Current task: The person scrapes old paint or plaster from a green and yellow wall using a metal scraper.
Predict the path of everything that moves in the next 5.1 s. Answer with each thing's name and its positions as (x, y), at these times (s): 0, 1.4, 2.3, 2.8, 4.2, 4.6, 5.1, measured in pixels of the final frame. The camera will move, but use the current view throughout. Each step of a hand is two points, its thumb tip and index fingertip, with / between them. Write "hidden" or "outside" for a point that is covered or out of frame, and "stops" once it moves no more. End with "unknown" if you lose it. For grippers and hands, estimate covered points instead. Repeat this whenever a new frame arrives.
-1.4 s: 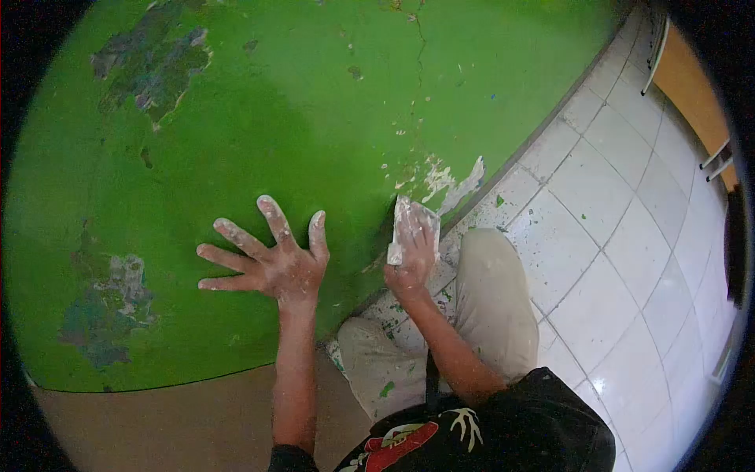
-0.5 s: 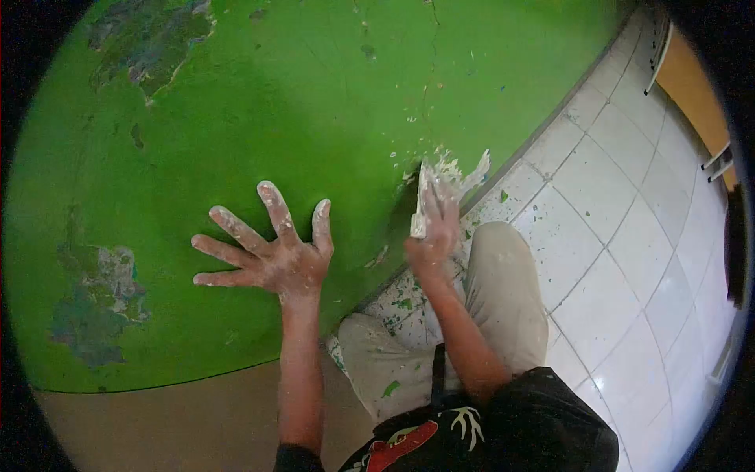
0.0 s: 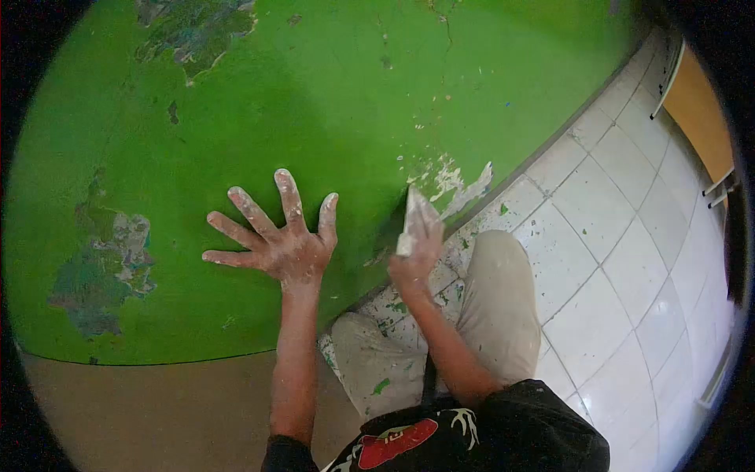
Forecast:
wide plaster-stained metal scraper: (420, 219) (410, 223) (442, 185) (428, 213) (426, 179) (393, 217) (419, 185)
right hand: (405, 238)/(413, 202) (396, 237)/(404, 204) (428, 202)/(436, 167) (421, 232)/(432, 201) (410, 193)/(420, 156) (378, 217)/(377, 187) (402, 191)/(409, 163)

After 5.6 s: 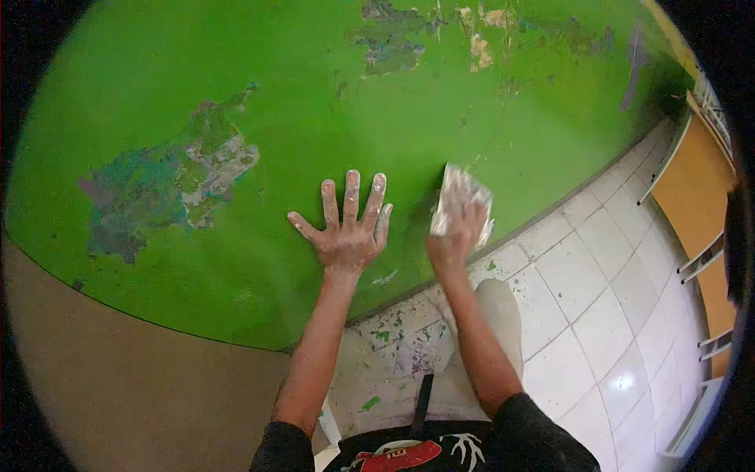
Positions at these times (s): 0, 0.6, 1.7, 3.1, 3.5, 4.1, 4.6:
wide plaster-stained metal scraper: (462, 205) (448, 235) (471, 215) (498, 159) (508, 113) (486, 171) (477, 223)
right hand: (438, 212)/(447, 184) (423, 246)/(425, 225) (445, 224)/(447, 202) (468, 175)/(464, 159) (477, 139)/(473, 120) (456, 193)/(454, 173) (451, 240)/(451, 223)

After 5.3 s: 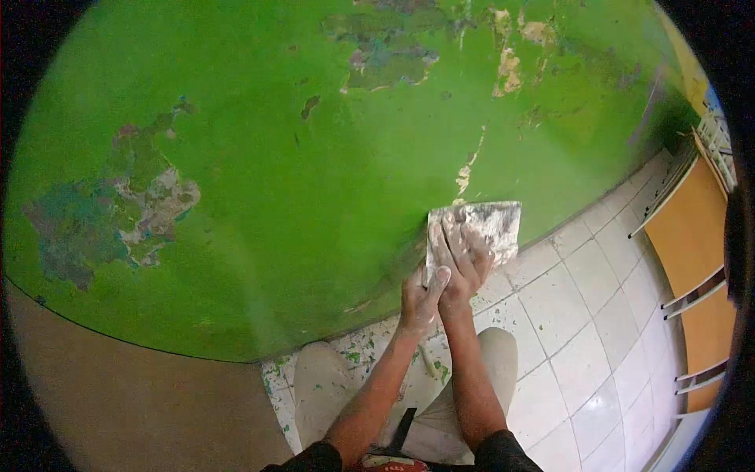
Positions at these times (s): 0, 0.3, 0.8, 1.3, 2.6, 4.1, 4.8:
wide plaster-stained metal scraper: (472, 238) (463, 257) (501, 208) (539, 143) (551, 101) (459, 271) (455, 269)
left hand: (440, 273)/(442, 271) (440, 277)/(445, 274) (478, 233)/(474, 239) (511, 178)/(506, 191) (521, 136)/(517, 136) (438, 294)/(441, 297) (431, 292)/(431, 301)
right hand: (437, 256)/(438, 234) (437, 269)/(437, 252) (470, 222)/(473, 201) (503, 167)/(505, 147) (515, 115)/(509, 85) (427, 287)/(425, 267) (422, 284)/(424, 262)

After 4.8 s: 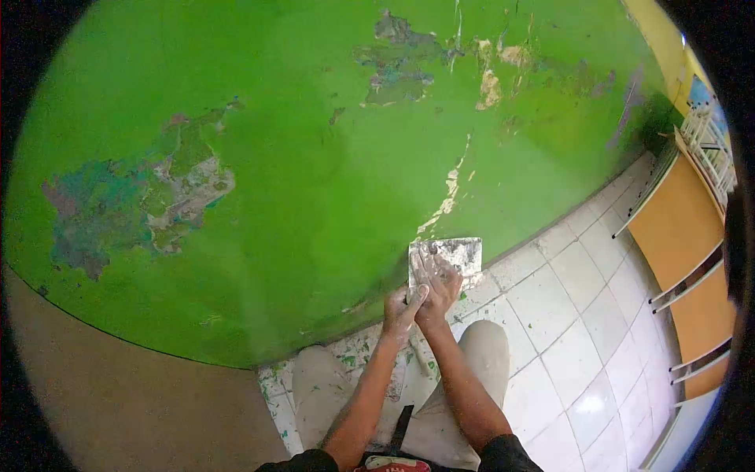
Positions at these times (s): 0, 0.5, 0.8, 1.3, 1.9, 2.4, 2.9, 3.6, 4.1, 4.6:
wide plaster-stained metal scraper: (445, 265) (467, 209) (437, 275) (485, 281) (479, 295) (505, 303) (498, 301) (442, 308) (370, 318) (367, 316)
left hand: (424, 287)/(424, 297) (447, 234)/(443, 240) (418, 290)/(415, 298) (404, 278)/(395, 262) (409, 286)/(436, 269) (466, 230)/(480, 190) (356, 324)/(374, 304) (341, 327)/(346, 302) (339, 311)/(347, 294) (324, 324)/(330, 308)
right hand: (416, 280)/(416, 260) (436, 219)/(441, 201) (412, 283)/(418, 270) (479, 276)/(490, 265) (501, 287)/(499, 281) (529, 298)/(528, 290) (519, 295)/(517, 288) (462, 289)/(461, 285) (362, 319)/(366, 312) (347, 332)/(354, 317)

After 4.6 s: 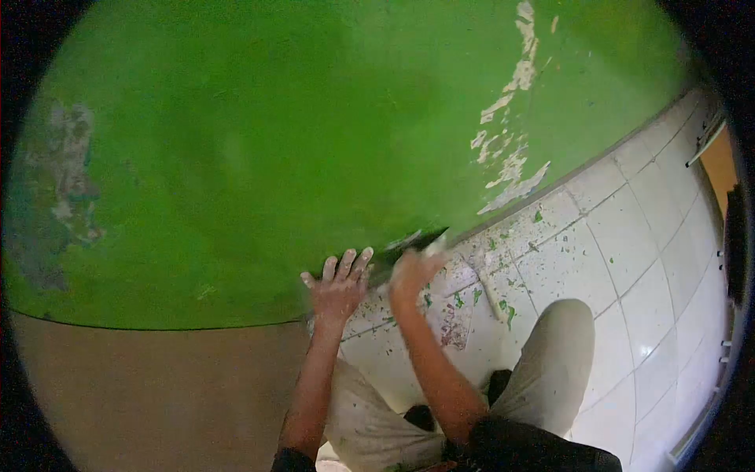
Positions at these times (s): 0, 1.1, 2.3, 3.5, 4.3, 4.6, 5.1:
wide plaster-stained metal scraper: (422, 250) (424, 264) (444, 235) (438, 234) (441, 262) (458, 240) (525, 268)
left hand: (367, 267)/(370, 248) (405, 269)/(408, 265) (418, 248)/(422, 249) (419, 250)/(422, 242) (419, 266)/(424, 273) (437, 261)/(444, 261) (431, 264)/(422, 241)
right hand: (397, 274)/(407, 252) (402, 264)/(415, 244) (419, 243)/(423, 230) (410, 244)/(414, 231) (420, 267)/(423, 251) (440, 252)/(447, 234) (522, 280)/(525, 268)

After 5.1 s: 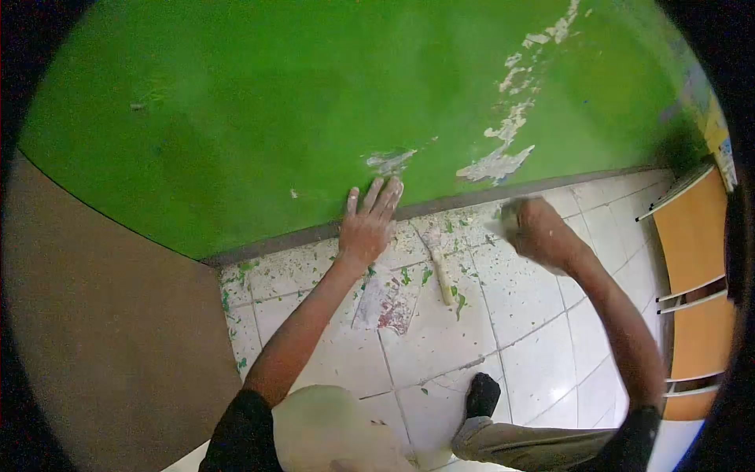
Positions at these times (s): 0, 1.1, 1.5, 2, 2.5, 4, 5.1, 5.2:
wide plaster-stained metal scraper: (513, 221) (433, 208) (428, 167) (425, 172) (432, 176) (420, 198) (401, 194) (400, 185)
left hand: (395, 216)/(395, 183) (419, 219)/(401, 219) (441, 174)/(440, 165) (430, 174)/(429, 169) (451, 181)/(438, 174) (422, 197)/(424, 191) (410, 189)/(419, 186) (407, 188)/(417, 183)
right hand: (508, 233)/(512, 222) (457, 211)/(448, 187) (450, 168)/(449, 148) (437, 176)/(434, 160) (443, 179)/(442, 161) (426, 201)/(425, 188) (411, 196)/(412, 184) (406, 189)/(407, 178)

